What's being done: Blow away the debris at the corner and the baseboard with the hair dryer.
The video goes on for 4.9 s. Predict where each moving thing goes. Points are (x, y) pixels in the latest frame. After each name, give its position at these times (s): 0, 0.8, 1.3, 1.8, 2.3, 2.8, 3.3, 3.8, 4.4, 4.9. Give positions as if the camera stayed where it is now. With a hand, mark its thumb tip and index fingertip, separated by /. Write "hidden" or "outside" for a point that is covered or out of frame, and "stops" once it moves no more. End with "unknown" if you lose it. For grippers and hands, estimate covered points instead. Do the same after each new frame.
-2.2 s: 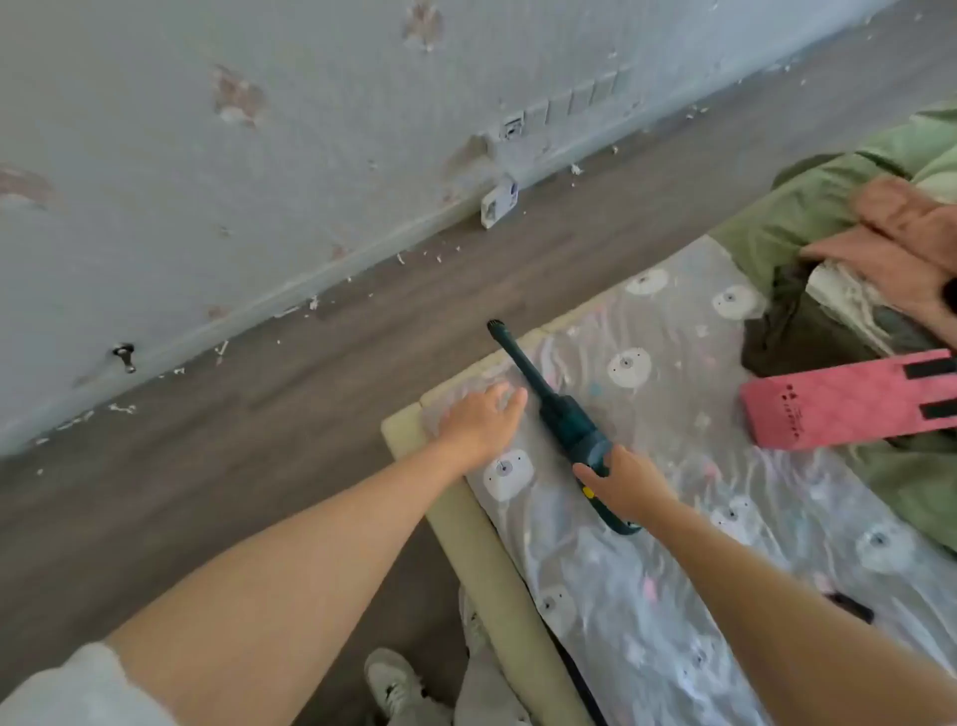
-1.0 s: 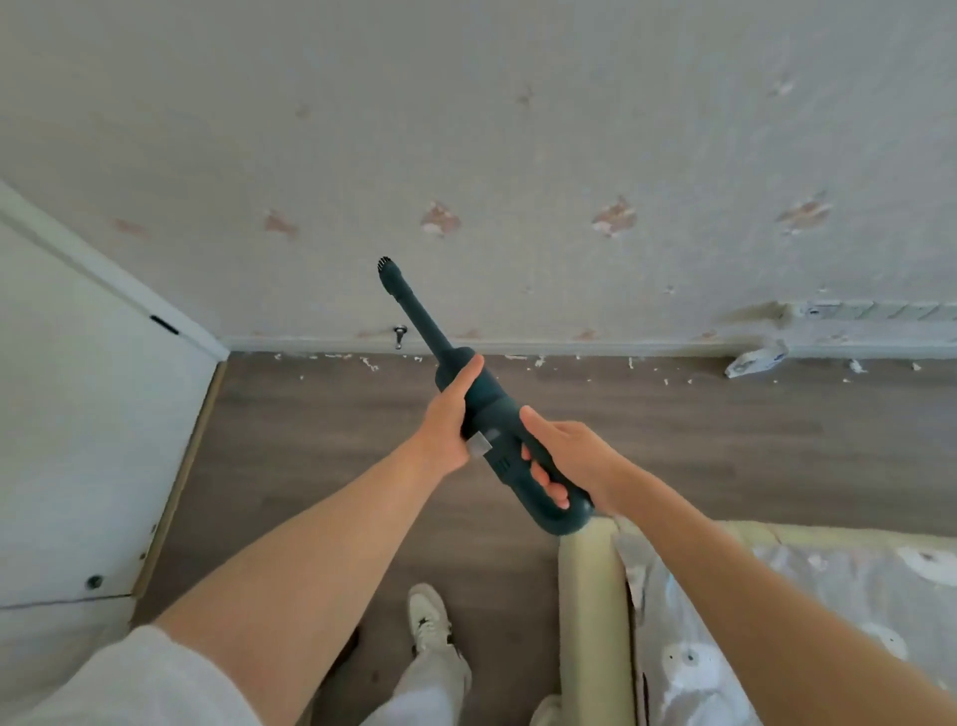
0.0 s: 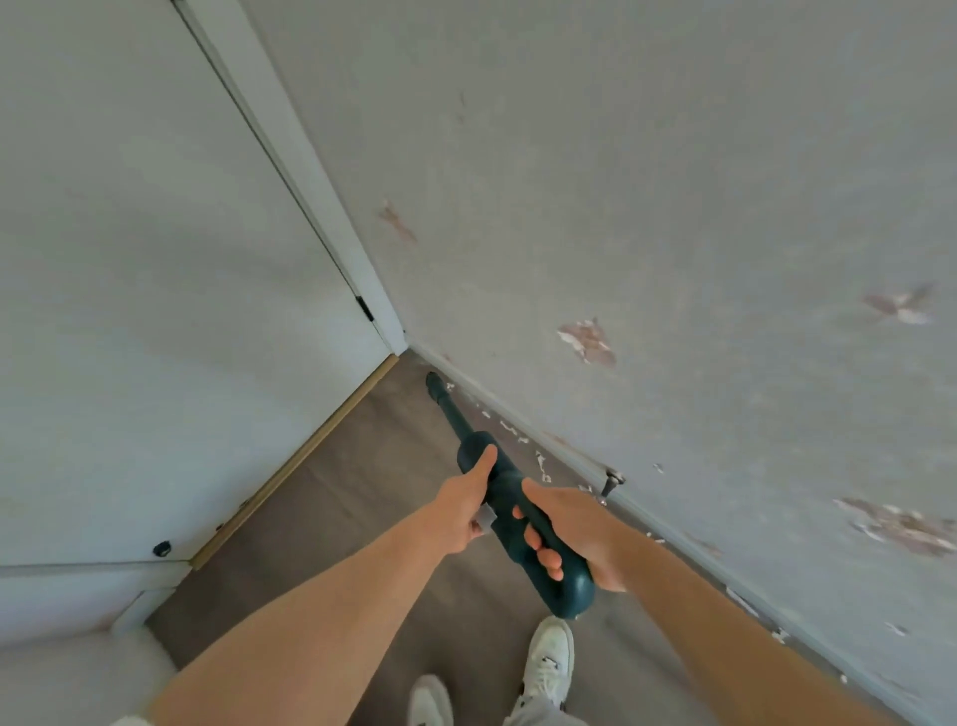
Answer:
dark green handheld vacuum/blower: (508, 497) (450, 413) (447, 403) (437, 397) (460, 409) (457, 416) (432, 398) (479, 427) (463, 428) (477, 432)
left hand: (495, 450)/(503, 484) (445, 389)/(456, 405) (442, 381)/(455, 393) (427, 378)/(436, 387) (453, 391)/(461, 401) (451, 401)/(455, 409) (420, 411)/(422, 392) (459, 430)/(471, 423) (456, 427)/(459, 415) (473, 424)/(472, 426)
right hand: (521, 485)/(518, 521) (450, 406)/(450, 422) (442, 395)/(445, 413) (427, 400)/(434, 409) (454, 412)/(461, 423) (452, 417)/(459, 426) (427, 397)/(430, 403) (476, 426)/(483, 434) (458, 429)/(462, 437) (471, 433)/(478, 445)

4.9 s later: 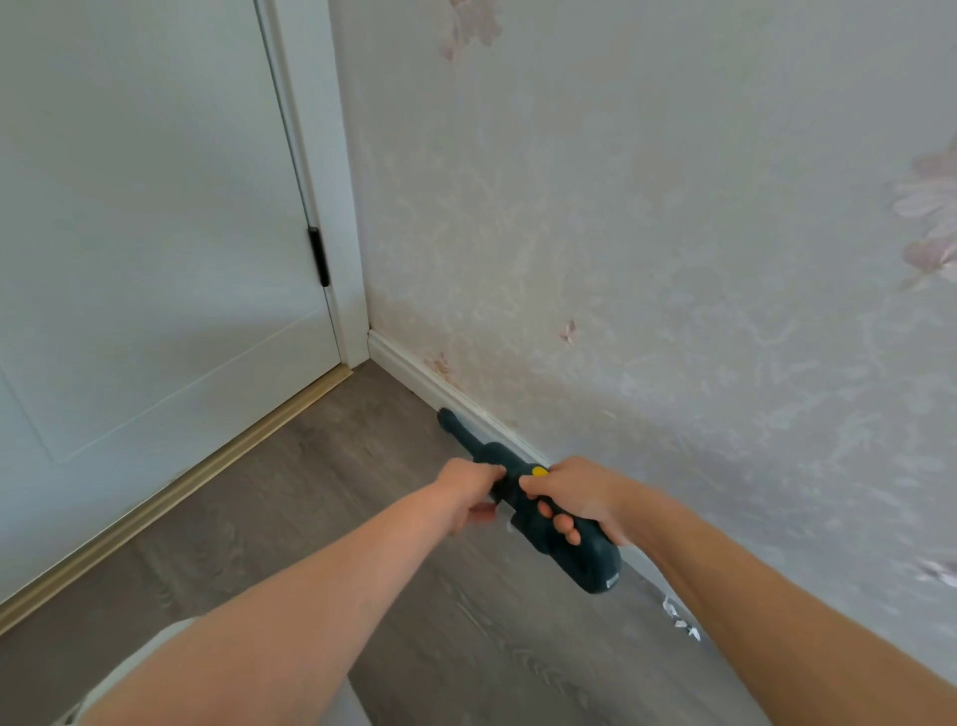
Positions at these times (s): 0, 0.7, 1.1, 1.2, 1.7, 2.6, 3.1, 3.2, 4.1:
dark green handheld vacuum/blower: (522, 488) (559, 481) (502, 449) (526, 471) (606, 550) (573, 568) (545, 542) (531, 535) (580, 605)
left hand: (503, 473)/(496, 479) (530, 471)/(541, 471) (487, 447)/(504, 450) (503, 461)/(520, 466) (562, 506)/(572, 533) (539, 544)/(537, 544) (516, 523)/(509, 522) (506, 519)/(502, 516) (545, 560)/(559, 590)
right hand: (522, 486)/(542, 511) (567, 484)/(592, 511) (506, 454)/(526, 479) (529, 478)/(552, 505) (613, 562)/(644, 604) (580, 582)/(593, 606) (549, 553)/(559, 575) (534, 542)/(545, 564) (585, 622)/(613, 667)

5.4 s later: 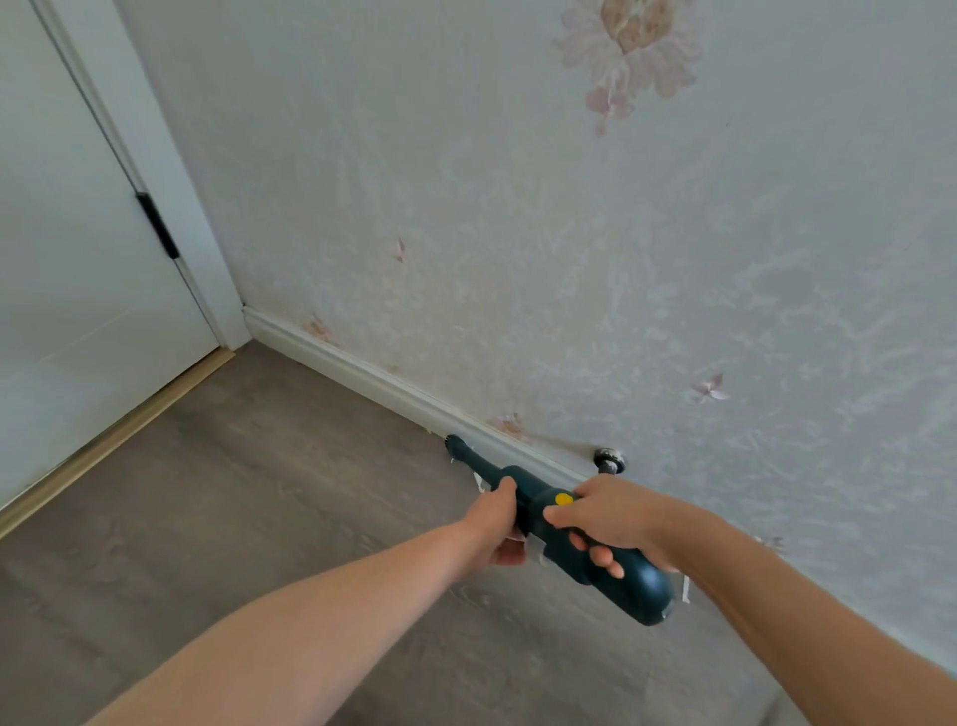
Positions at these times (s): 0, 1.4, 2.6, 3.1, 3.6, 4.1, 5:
dark green handheld vacuum/blower: (546, 509) (563, 486) (600, 520) (607, 580) (524, 542) (581, 608) (560, 569)
left hand: (508, 484)/(527, 510) (517, 457)/(541, 480) (554, 485)/(563, 505) (558, 535)/(570, 555) (496, 508)/(510, 531) (545, 563)/(552, 584) (530, 526)/(544, 559)
right hand: (552, 515)/(577, 541) (568, 495)/(598, 522) (603, 530)/(636, 564) (623, 602)/(649, 639) (531, 555)/(549, 583) (597, 632)/(626, 668) (572, 589)/(595, 628)

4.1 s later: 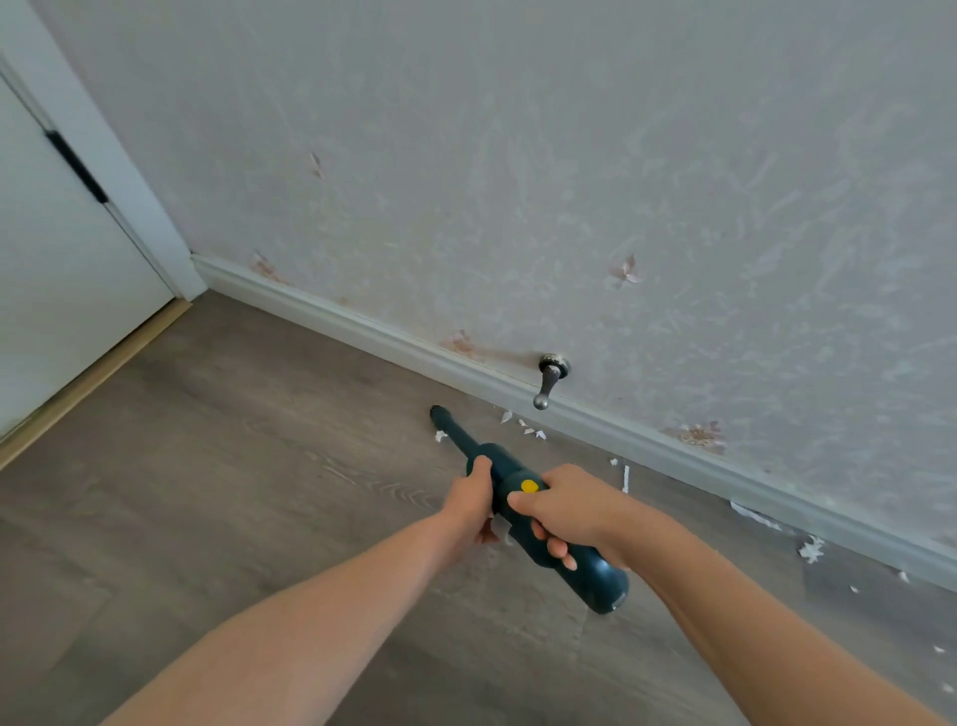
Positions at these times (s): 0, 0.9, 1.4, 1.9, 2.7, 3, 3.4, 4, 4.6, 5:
dark green handheld vacuum/blower: (516, 491) (498, 461) (616, 517) (528, 472) (612, 516) (585, 495) (607, 505) (596, 493) (679, 531) (692, 527)
left hand: (489, 462)/(502, 483) (476, 431)/(493, 462) (580, 486)/(589, 507) (503, 446)/(510, 471) (574, 481)/(568, 501) (553, 465)/(561, 487) (564, 471)/(561, 487) (562, 449)/(570, 460) (633, 492)/(640, 504) (633, 477)/(645, 490)
right hand: (516, 500)/(539, 525) (498, 469)/(516, 498) (626, 531)/(649, 563) (530, 483)/(547, 509) (620, 528)/(644, 560) (593, 511)/(609, 535) (616, 529)/(642, 552) (602, 519)/(620, 537) (692, 562)/(717, 591) (718, 564)/(744, 591)

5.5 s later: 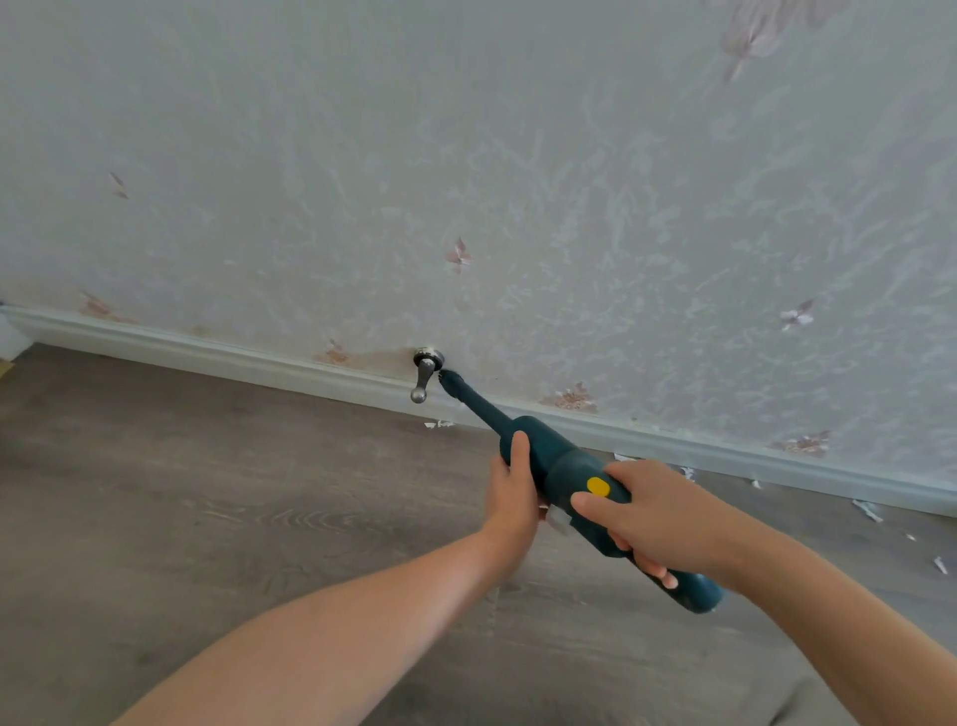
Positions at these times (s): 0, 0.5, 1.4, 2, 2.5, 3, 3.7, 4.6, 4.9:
dark green handheld vacuum/blower: (573, 476) (566, 449) (540, 462) (600, 487) (631, 495) (532, 492) (579, 508) (591, 492) (625, 492)
left hand: (516, 432)/(525, 440) (504, 406)/(516, 413) (502, 425)/(508, 441) (549, 448)/(562, 459) (579, 452)/(597, 470) (488, 461)/(505, 475) (537, 478)/(558, 497) (543, 466)/(550, 480) (576, 464)/(595, 488)
right hand: (579, 499)/(609, 518) (575, 468)/(610, 489) (543, 480)/(566, 503) (608, 505)/(639, 522) (638, 513)/(668, 532) (536, 505)/(558, 521) (583, 526)/(606, 540) (600, 510)/(626, 525) (642, 509)/(663, 533)

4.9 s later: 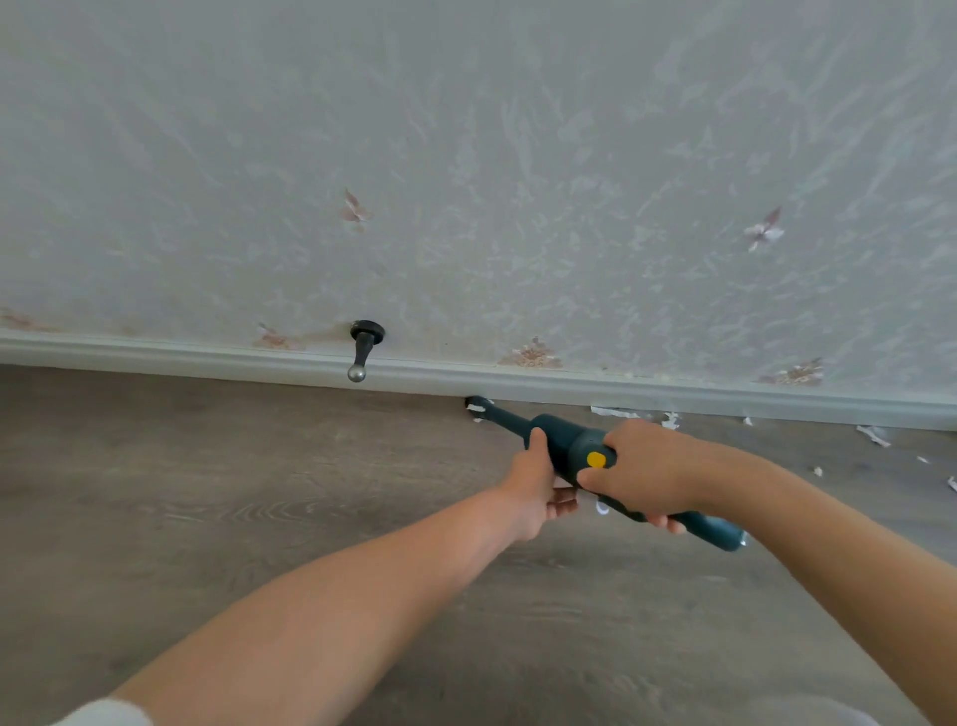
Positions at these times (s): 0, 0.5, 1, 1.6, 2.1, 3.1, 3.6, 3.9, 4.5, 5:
dark green handheld vacuum/blower: (582, 455) (612, 430) (677, 405) (662, 392) (793, 430) (858, 441) (947, 466) (869, 481) (839, 475) (792, 507)
left hand: (533, 428)/(559, 450) (543, 402)/(552, 421) (603, 383)/(614, 408) (584, 385)/(589, 397) (708, 408)/(714, 416) (768, 420)/(758, 423) (855, 432)/(829, 435) (774, 453)/(756, 460) (761, 451)/(750, 464) (705, 496)/(689, 511)
right hand: (587, 479)/(616, 500) (625, 443)/(657, 461) (694, 406)/(723, 422) (687, 401)/(732, 408) (821, 443)/(869, 464) (884, 459)/(934, 479) outside (906, 500)/(948, 521) (861, 489)/(913, 506) (833, 517)/(868, 530)

